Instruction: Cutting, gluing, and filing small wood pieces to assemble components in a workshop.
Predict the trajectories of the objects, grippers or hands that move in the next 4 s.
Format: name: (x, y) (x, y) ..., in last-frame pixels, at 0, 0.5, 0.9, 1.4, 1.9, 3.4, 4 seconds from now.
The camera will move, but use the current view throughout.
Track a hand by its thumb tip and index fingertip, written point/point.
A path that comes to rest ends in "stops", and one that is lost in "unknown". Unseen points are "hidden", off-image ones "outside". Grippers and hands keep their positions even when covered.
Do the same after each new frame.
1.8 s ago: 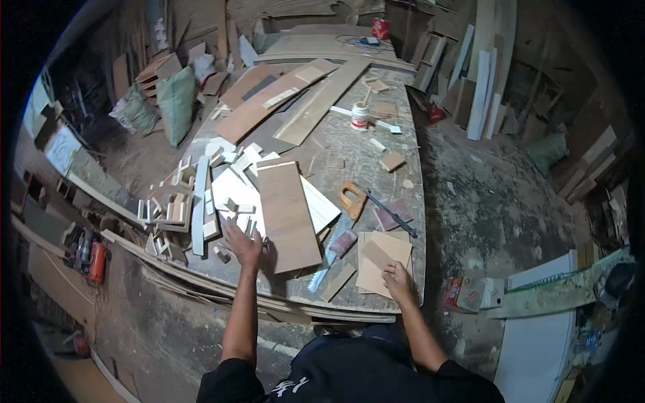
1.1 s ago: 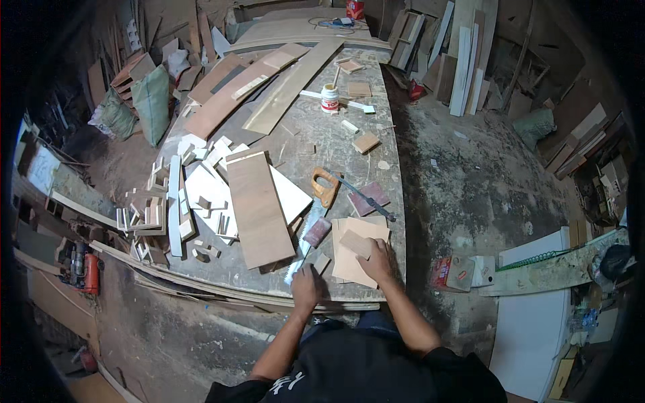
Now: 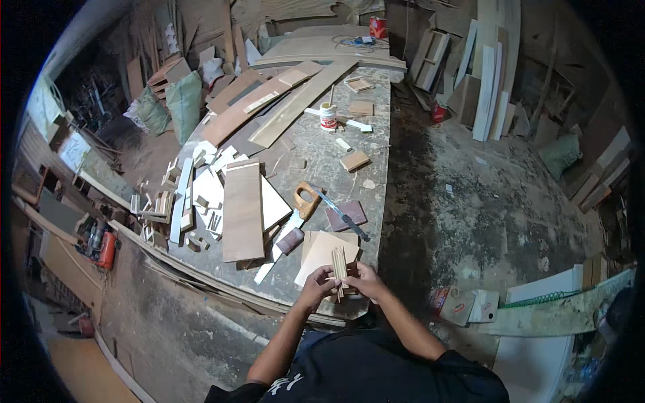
wide short plywood strip: (343, 267) (374, 265) (383, 262) (329, 256) (308, 212) stops
narrow plywood strip: (337, 272) (352, 272) (349, 271) (318, 282) (317, 286) (295, 275) (306, 275)
hacksaw blade with dark handle: (339, 212) (339, 212) (339, 212) (339, 212) (328, 209) (349, 227) (356, 260)
left hand: (338, 280)/(339, 270) (355, 279)/(353, 271) (342, 271)/(350, 274) (317, 288)/(319, 279) (318, 291)/(315, 287) (296, 281)/(293, 284) (307, 280)/(305, 281)
right hand: (344, 281)/(344, 270) (366, 276)/(361, 269) (373, 272)/(371, 268) (328, 264)/(329, 249) (349, 230)/(351, 221) (345, 265)/(352, 264) (345, 285)/(353, 284)

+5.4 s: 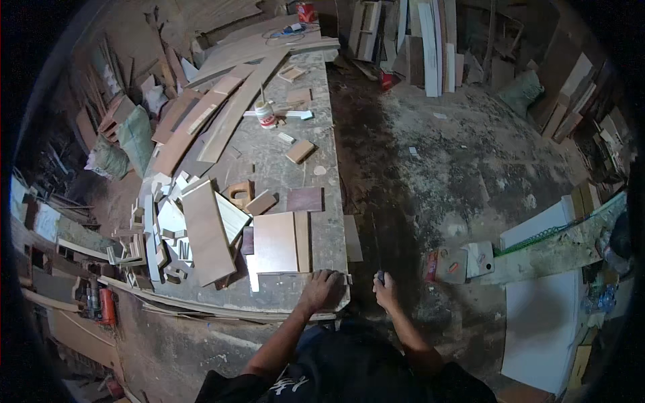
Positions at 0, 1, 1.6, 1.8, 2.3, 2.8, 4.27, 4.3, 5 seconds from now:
narrow plywood strip: (333, 279) (340, 274) (345, 270) stops
hacksaw blade with dark handle: (380, 260) (352, 287) (352, 282) stops
left hand: (334, 288)/(337, 274) (344, 281)/(345, 269) stops
right hand: (375, 277)/(377, 277) (356, 301)/(356, 288) (357, 294)/(356, 292) (355, 295)/(355, 294) (355, 288)/(357, 287) (362, 287)/(363, 286) (362, 283)/(363, 284) (361, 283)/(362, 283) (356, 283)/(358, 280)

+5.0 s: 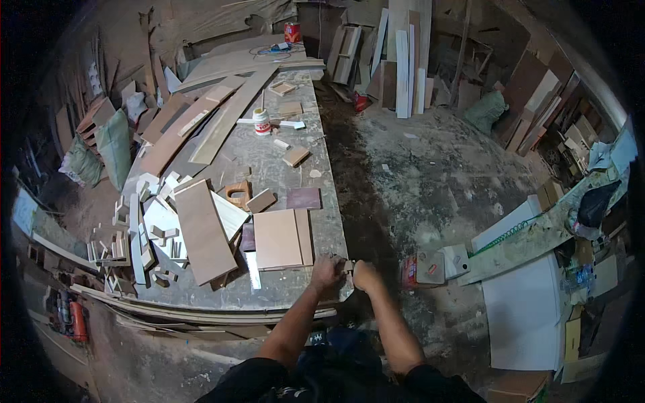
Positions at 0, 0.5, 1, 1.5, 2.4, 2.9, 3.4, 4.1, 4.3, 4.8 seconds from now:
hacksaw blade with dark handle: (353, 268) (351, 271) (351, 270) (349, 270) hidden hidden hidden (352, 226) (354, 187) (360, 136)
left hand: (343, 272)/(343, 261) (341, 275)/(340, 265) (345, 272)/(341, 257) (340, 254)/(335, 243) (338, 256)/(332, 237) (339, 256)/(335, 236) (337, 256)/(334, 236) (336, 255)/(330, 234) (339, 253)/(332, 233) (343, 252)/(334, 231)
right hand: (357, 272)/(357, 271) (356, 274)/(356, 275) (352, 281)/(352, 282) (346, 288)/(345, 291) (346, 297)/(348, 299) (350, 296)/(352, 299) (344, 300)/(345, 301) (355, 253)/(361, 254) (364, 228)/(364, 228) (358, 182)/(352, 175)

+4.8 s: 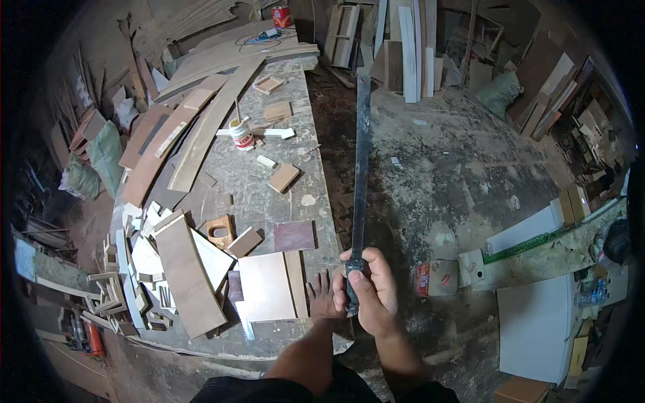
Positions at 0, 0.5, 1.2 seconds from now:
hacksaw blade with dark handle: (360, 191) (331, 192) (275, 249)
left hand: (346, 295)/(335, 271) (340, 293)/(329, 271) (348, 300)/(338, 283)
right hand: (354, 273)/(346, 258) (334, 266)/(327, 254) (292, 272)/(295, 270)

